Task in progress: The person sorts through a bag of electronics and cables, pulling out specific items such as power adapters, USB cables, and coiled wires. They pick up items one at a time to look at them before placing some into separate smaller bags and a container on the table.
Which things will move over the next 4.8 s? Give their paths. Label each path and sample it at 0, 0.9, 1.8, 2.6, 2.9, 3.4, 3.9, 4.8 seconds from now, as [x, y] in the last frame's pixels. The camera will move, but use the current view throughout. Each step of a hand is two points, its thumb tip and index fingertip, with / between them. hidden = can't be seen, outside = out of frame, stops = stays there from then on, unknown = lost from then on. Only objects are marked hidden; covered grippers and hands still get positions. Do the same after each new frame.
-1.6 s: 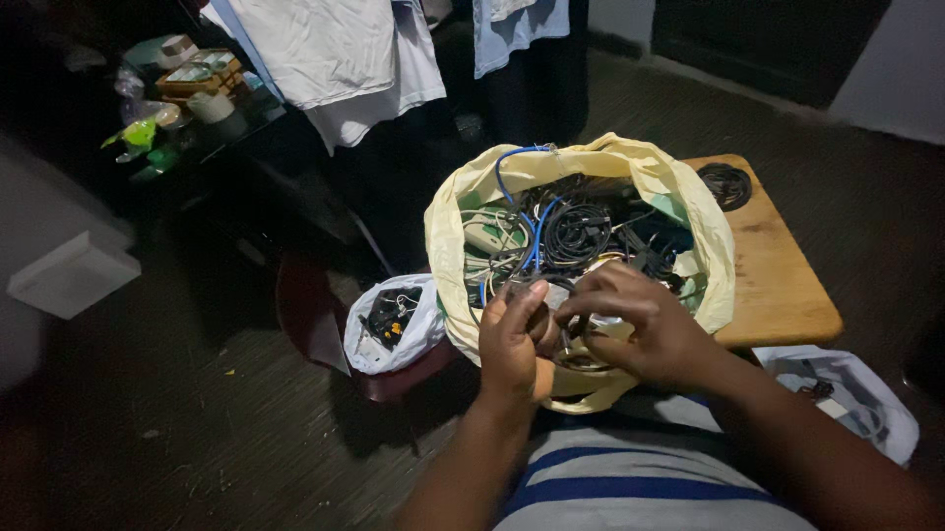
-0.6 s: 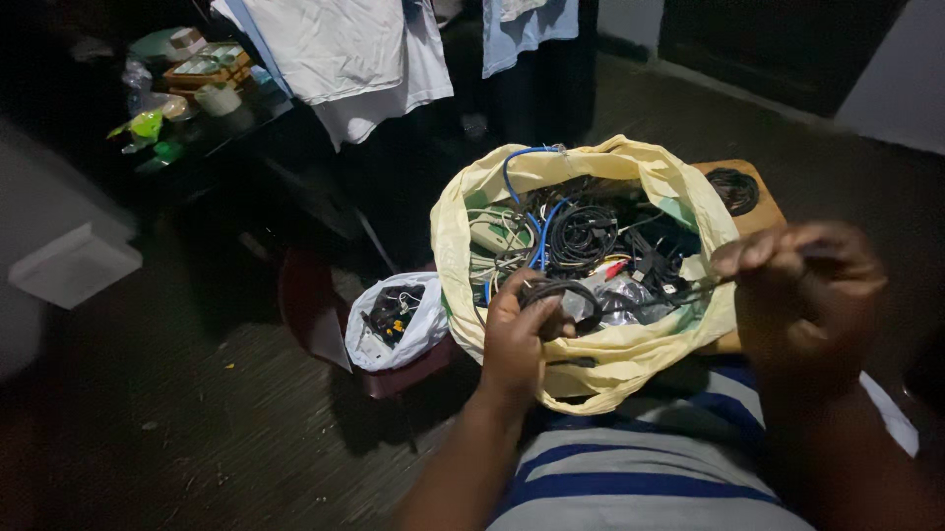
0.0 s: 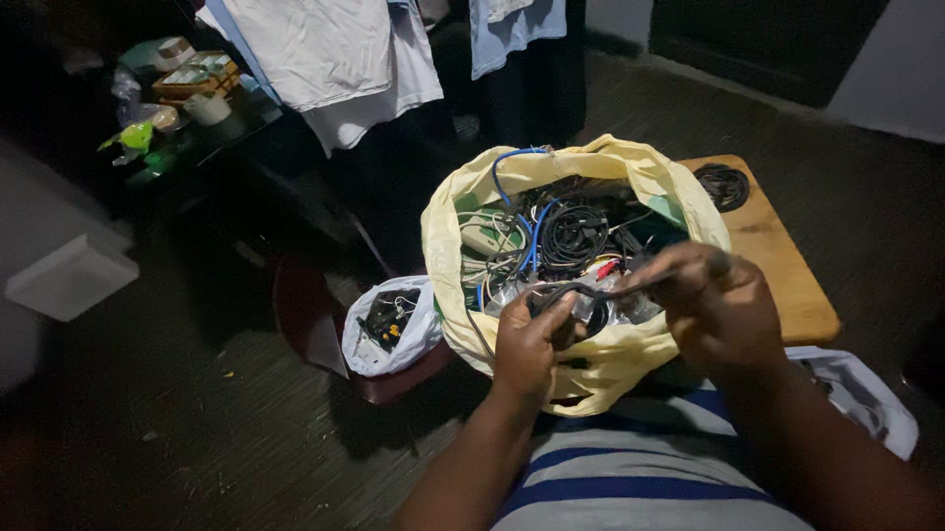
coiled black cable: [573, 307] [594, 320] [589, 323] [596, 342] [600, 355] [604, 340] [591, 333] [620, 333]
left hand: [572, 297]/[575, 297] [605, 314]/[599, 310] [594, 316]/[582, 292] [602, 333]/[578, 295] [596, 337]/[592, 308] [592, 322]/[588, 308] [578, 309]/[575, 303] [615, 311]/[613, 297]
right hand: [704, 262]/[654, 282] [643, 274]/[623, 239] [632, 324]/[597, 297] [635, 322]/[603, 309] [613, 304]/[596, 301] [615, 308]/[599, 295] [595, 331]/[590, 296] [693, 269]/[681, 273]

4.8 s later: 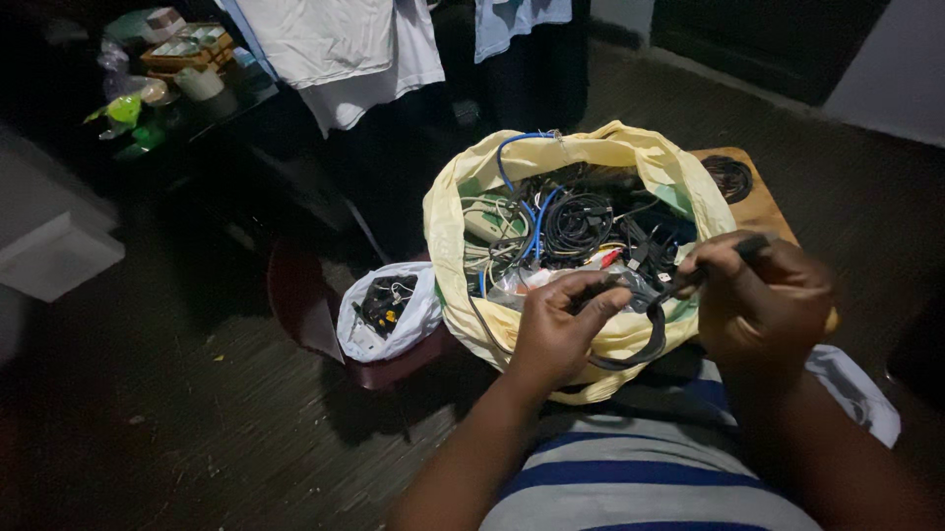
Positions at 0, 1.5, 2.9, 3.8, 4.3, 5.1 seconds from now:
coiled black cable: [626, 322] [626, 320] [599, 300] [590, 310] [594, 317] [589, 318]
left hand: [621, 300]/[619, 286] [606, 312]/[604, 295] [552, 279]/[586, 308] [571, 284]/[572, 289] [588, 301]/[579, 286] [582, 296]/[573, 284]
right hand: [705, 256]/[692, 261] [618, 279]/[612, 310] [596, 296]/[602, 276] [585, 305]/[589, 272] [605, 294]/[588, 292] [619, 290]/[603, 256]

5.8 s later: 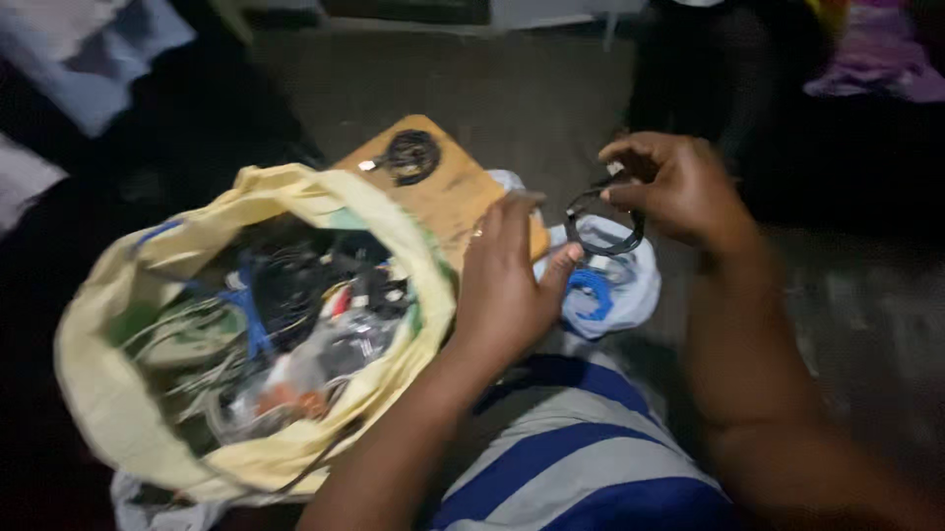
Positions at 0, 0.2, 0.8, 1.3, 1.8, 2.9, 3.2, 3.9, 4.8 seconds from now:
coiled black cable: [604, 220] [619, 241] hidden hidden hidden hidden hidden hidden hidden
short black USB cable: [322, 457] [322, 457] [322, 457] [322, 457] [322, 457] [201, 289] [99, 315] [164, 244] [172, 287]
left hand: [573, 250]/[537, 200] [604, 253]/[593, 230] [518, 241]/[505, 218] [126, 322]/[149, 311] [179, 350]/[194, 348] [175, 366]/[161, 344] outside [161, 320]/[187, 303] [137, 344]/[165, 321]
right hand: [603, 196]/[595, 156] [630, 227]/[632, 197] [570, 201]/[590, 163] [265, 188]/[253, 114] [315, 331]/[301, 302] [204, 292]/[219, 291] [225, 299]/[235, 295] [226, 295]/[218, 290] [247, 281]/[222, 278]

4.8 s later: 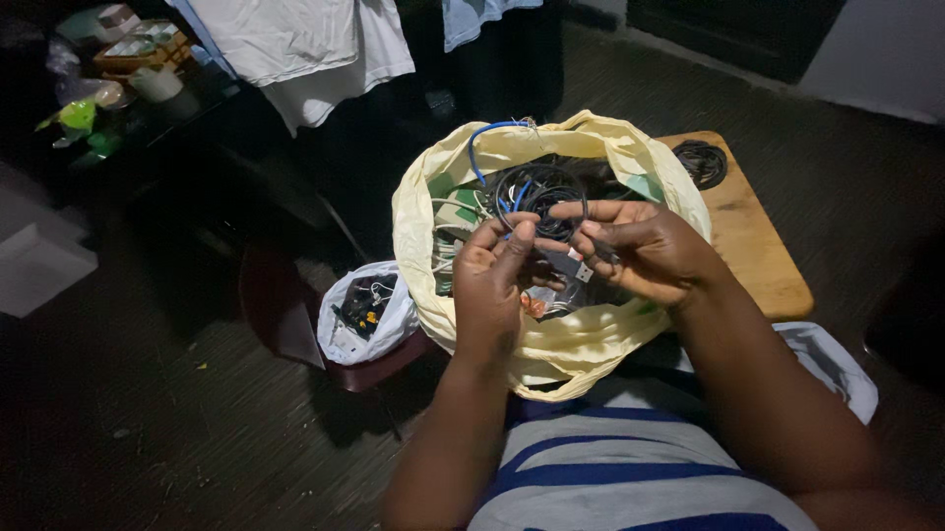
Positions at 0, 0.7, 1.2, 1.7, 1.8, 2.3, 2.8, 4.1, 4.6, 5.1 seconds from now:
short black USB cable: [540, 201] [612, 210] [932, 294] hidden hidden hidden hidden hidden hidden hidden
beige USB cable: hidden hidden hidden hidden hidden hidden hidden [526, 228] [535, 154] [571, 189]
left hand: [525, 225]/[537, 220] [614, 241]/[618, 248] [893, 320]/[861, 291] [852, 338]/[834, 317] [865, 333]/[848, 311] [515, 195]/[524, 197] [484, 248]/[478, 249] [485, 259]/[482, 251] [488, 156]/[491, 139] [529, 220]/[546, 248]
right hand: [590, 223]/[561, 212] [633, 254]/[619, 228] [903, 320]/[896, 294] [901, 348]/outside [916, 339]/outside [682, 165]/[683, 119] [566, 286]/[558, 271] [560, 215]/[570, 206] [572, 207]/[568, 182] [636, 164]/[614, 189]

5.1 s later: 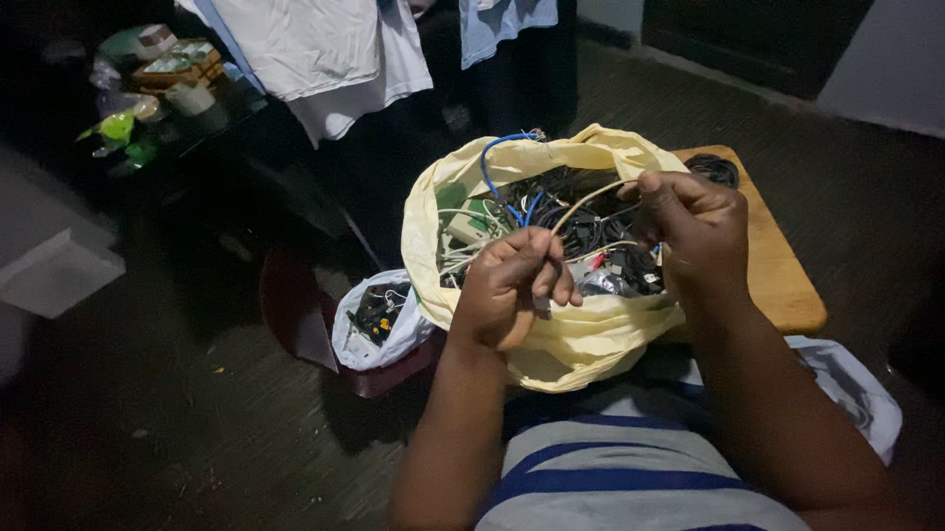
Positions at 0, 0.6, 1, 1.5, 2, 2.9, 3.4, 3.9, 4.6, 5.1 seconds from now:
beige USB cable: [582, 202] [511, 251] [589, 256] [440, 239] [560, 288] [526, 217] [543, 200] [558, 161] [568, 184] [590, 213]
left hand: [541, 232]/[557, 259] [485, 229]/[487, 210] [561, 274]/[585, 269] [408, 244]/[418, 200] [552, 290]/[568, 279] [482, 263]/[517, 255] [490, 256]/[524, 251] [510, 242]/[533, 231] [551, 256]/[559, 243] [560, 260]/[561, 254]
right hand: [645, 179]/[624, 202] [581, 323]/[551, 291] [595, 262]/[607, 253] [536, 290]/[520, 281] [580, 294]/[571, 276] [649, 151]/[636, 149] [611, 217]/[613, 207] [608, 209]/[608, 194] [598, 208]/[597, 202] [610, 199]/[616, 200]

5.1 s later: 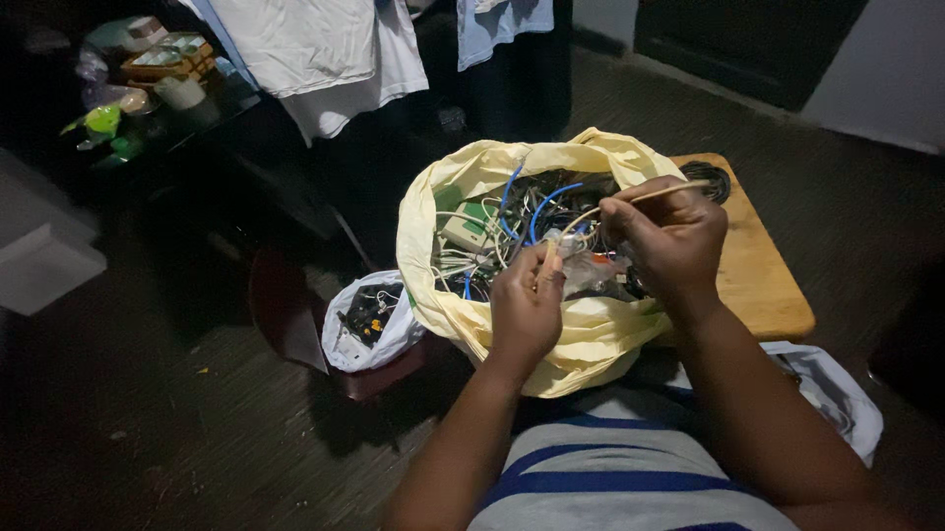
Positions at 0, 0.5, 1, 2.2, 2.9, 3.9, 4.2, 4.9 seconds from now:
beige USB cable: [591, 214] [595, 167] [559, 125] [555, 122] [532, 200] [511, 231] [590, 286] [585, 263]
left hand: [560, 260]/[561, 255] [553, 264]/[557, 263] [488, 239]/[500, 232] [505, 217]/[502, 204] [505, 230]/[527, 248] [519, 244]/[519, 207] [586, 295]/[601, 292] [544, 266]/[576, 287]
right hand: [611, 199]/[617, 201] [605, 206]/[607, 201] [638, 193]/[646, 188] [605, 234]/[603, 238] [717, 184]/[731, 141] [586, 350]/[558, 324] [620, 319]/[606, 307] [628, 231]/[614, 237]

